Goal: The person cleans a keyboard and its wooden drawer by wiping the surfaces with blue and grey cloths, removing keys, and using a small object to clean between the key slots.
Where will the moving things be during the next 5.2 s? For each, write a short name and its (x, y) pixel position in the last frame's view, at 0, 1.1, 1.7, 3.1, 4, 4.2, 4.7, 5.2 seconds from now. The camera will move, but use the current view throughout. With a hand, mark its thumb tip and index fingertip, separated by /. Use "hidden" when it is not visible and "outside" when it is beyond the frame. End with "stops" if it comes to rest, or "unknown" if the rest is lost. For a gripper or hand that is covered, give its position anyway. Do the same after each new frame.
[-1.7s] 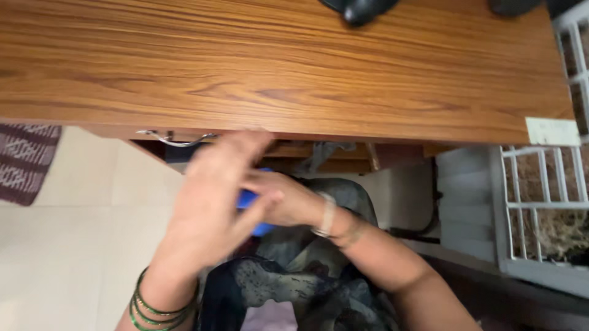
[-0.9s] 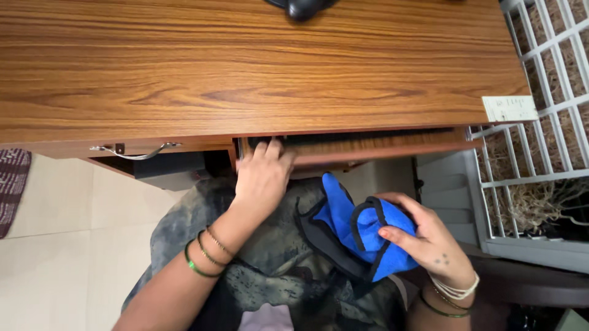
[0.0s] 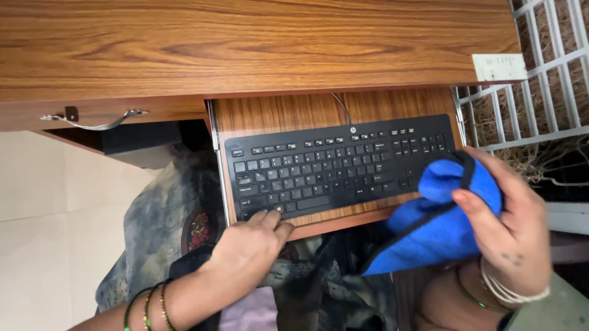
blue cloth with black trim: (442, 219) (415, 196) (382, 147) (299, 200) (368, 181) (358, 184) (349, 185) (349, 183)
black keyboard: (341, 167) (331, 126) (315, 14) (313, 51) stops
wooden sliding keyboard tray: (339, 161) (335, 158) (335, 158) (335, 150) (334, 153) (334, 153) (336, 151) (336, 147)
left hand: (273, 243)/(283, 230) (249, 187)/(310, 101) (241, 75)/outside (281, 239)/(274, 228) (218, 144)/(213, 140) (211, 132)/(194, 132) (213, 125)/(217, 132) (218, 135)/(221, 140)
right hand: (454, 195)/(466, 155) (416, 177)/(431, 135) (373, 60)/(406, 18) (253, 189)/(229, 168) (337, 136)/(333, 107) (322, 149)/(316, 118) (316, 154)/(309, 124) (311, 138)/(306, 110)

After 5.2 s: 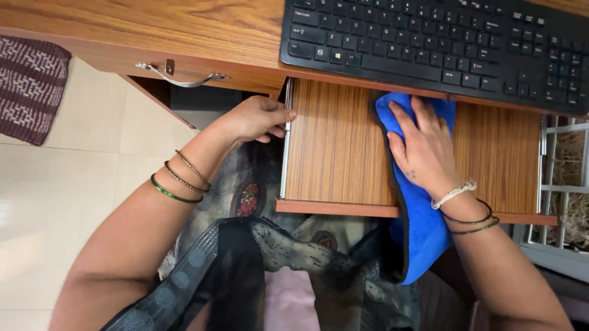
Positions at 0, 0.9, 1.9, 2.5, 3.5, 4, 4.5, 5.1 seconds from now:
blue cloth with black trim: (417, 193) (410, 199) (412, 204) (393, 194) stops
wooden sliding keyboard tray: (414, 152) (413, 155) (417, 162) (400, 173) (373, 163) (430, 164) (402, 166) (394, 163)
left hand: (294, 113)/(292, 119) (294, 102)/(296, 111) (290, 103)/(293, 113) (287, 141)/(262, 101) (364, 203)/(399, 138) (294, 110)/(282, 112) (271, 78)/(280, 89) (273, 86)/(273, 94)
right hand: (391, 136)/(393, 105) (386, 157)/(387, 124) (385, 169)/(386, 136) (497, 161)/(496, 154) (535, 120)/(523, 133) (456, 142)/(465, 132) (300, 65)/(301, 61) (295, 69)/(298, 62)

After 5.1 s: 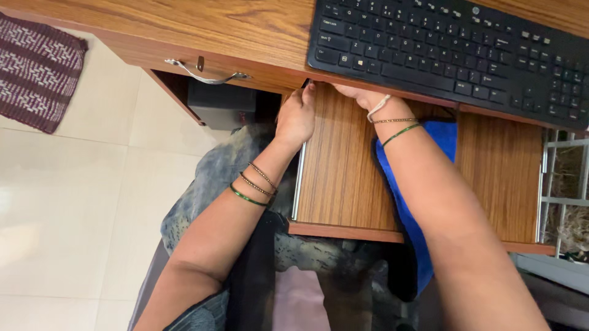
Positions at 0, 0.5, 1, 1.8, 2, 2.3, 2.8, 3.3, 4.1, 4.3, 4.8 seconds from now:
blue cloth with black trim: (405, 202) (405, 202) (422, 211) (360, 195) (364, 201) (393, 202) (472, 206) (475, 198) (487, 198) (479, 203) (487, 199)
wooden sliding keyboard tray: (421, 167) (423, 170) (429, 177) (430, 168) (440, 172) (443, 164) (443, 164) (443, 164) (440, 157) (430, 160) (429, 160)
left hand: (310, 84)/(305, 91) (309, 86)/(306, 96) (308, 101)/(310, 100) (307, 103)/(307, 91) (325, 116)/(310, 89) (394, 175)/(388, 119) (420, 208)/(441, 147) (422, 205)/(442, 151) (425, 194)/(450, 141) (420, 207)/(444, 155) (422, 197)/(449, 147)
right hand: (329, 69)/(332, 62) (312, 78)/(310, 81) (405, 182)/(418, 145) (343, 151)/(347, 107) (352, 173)/(355, 128) (392, 169)/(403, 129) (491, 138)/(528, 124) (510, 118)/(541, 100) (500, 156)/(535, 131) (487, 168)/(520, 140) (491, 161)/(525, 134)

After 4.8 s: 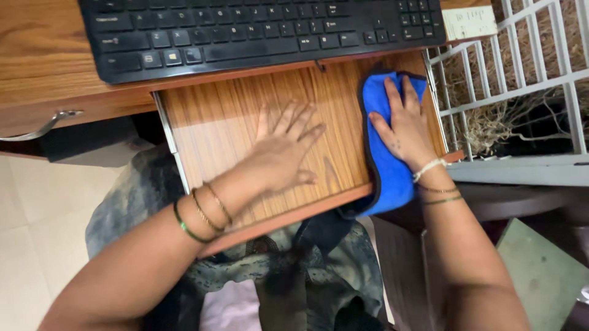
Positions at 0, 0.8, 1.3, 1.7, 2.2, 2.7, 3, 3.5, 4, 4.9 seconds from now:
blue cloth with black trim: (388, 149) (384, 150) (375, 176) (378, 150) (403, 132) stops
wooden sliding keyboard tray: (304, 145) (322, 140) (325, 151) (302, 146) (302, 146) (304, 146) (303, 145) (302, 139) (294, 133) (304, 122)
left hand: (314, 183)/(322, 123) (318, 177)/(326, 122) (318, 238)/(323, 184) (305, 243)/(324, 197) (300, 237)/(326, 201) (284, 229)/(324, 203) (286, 232)/(323, 203) (351, 216)/(370, 192) (350, 205)/(372, 179) (337, 181)/(361, 165)
right hand: (372, 117)/(390, 80) (378, 113)/(397, 76) (364, 148)/(370, 107) (341, 95)/(357, 56) (429, 73)/(426, 80) (432, 68)/(429, 74) (434, 74)/(432, 86) (429, 70)/(424, 76) (418, 58)/(415, 63) (427, 66)/(424, 68)

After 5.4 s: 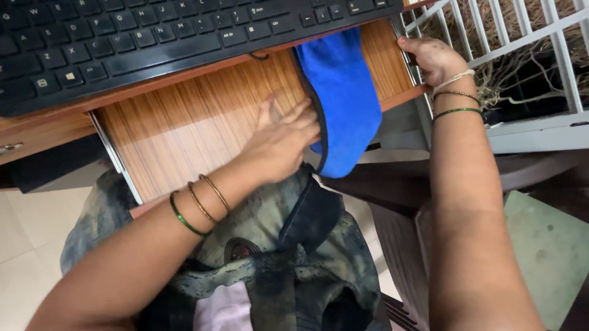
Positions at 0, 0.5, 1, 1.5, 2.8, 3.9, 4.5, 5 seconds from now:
blue cloth with black trim: (342, 97) (342, 97) (342, 97) (342, 97) (363, 150) (350, 145) (352, 145) (349, 153)
wooden sliding keyboard tray: (260, 106) (254, 100) (249, 87) (253, 92) (258, 165) (250, 165) (245, 163) (284, 159)
left hand: (300, 143)/(314, 137) (292, 126)/(295, 84) (253, 84)/(272, 61) (288, 80)/(276, 49) (397, 79)/(369, 27) (377, 78)/(345, 46) (378, 79)/(344, 34) (257, 172)/(251, 132)
right hand: (401, 40)/(402, 45) (393, 38)/(398, 42) (407, 29)/(399, 37) (400, 27)/(406, 22) (406, 52)/(401, 55) (380, 53)/(378, 62) (380, 42)/(376, 50) (308, 114)/(302, 88)

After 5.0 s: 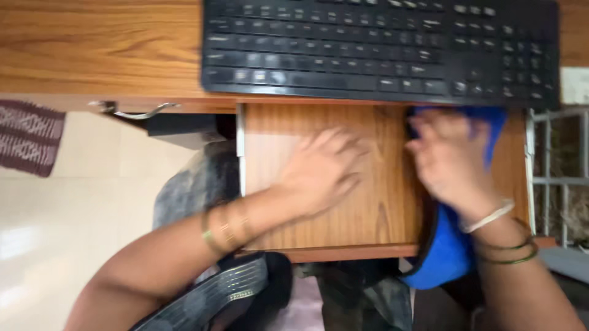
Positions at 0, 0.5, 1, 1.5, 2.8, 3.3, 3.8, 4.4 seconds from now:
blue cloth with black trim: (453, 198) (434, 183) (434, 183) (445, 186) (474, 218) (353, 230) (491, 204) (322, 187)
wooden sliding keyboard tray: (387, 179) (362, 181) (356, 180) (368, 160) stops
left hand: (356, 182)/(365, 145) (240, 137)/(246, 132) (256, 132)/(245, 121) (346, 236)/(360, 183) (315, 251)/(325, 182) (294, 260)/(298, 171) (300, 246)/(312, 184) (297, 270)/(298, 189)
right hand: (415, 148)/(419, 123) (254, 123)/(259, 84) (280, 136)/(285, 89) (406, 136)/(424, 101) (429, 214)/(446, 202) (277, 237)/(285, 220) (462, 206)/(472, 186) (274, 189)/(267, 155)

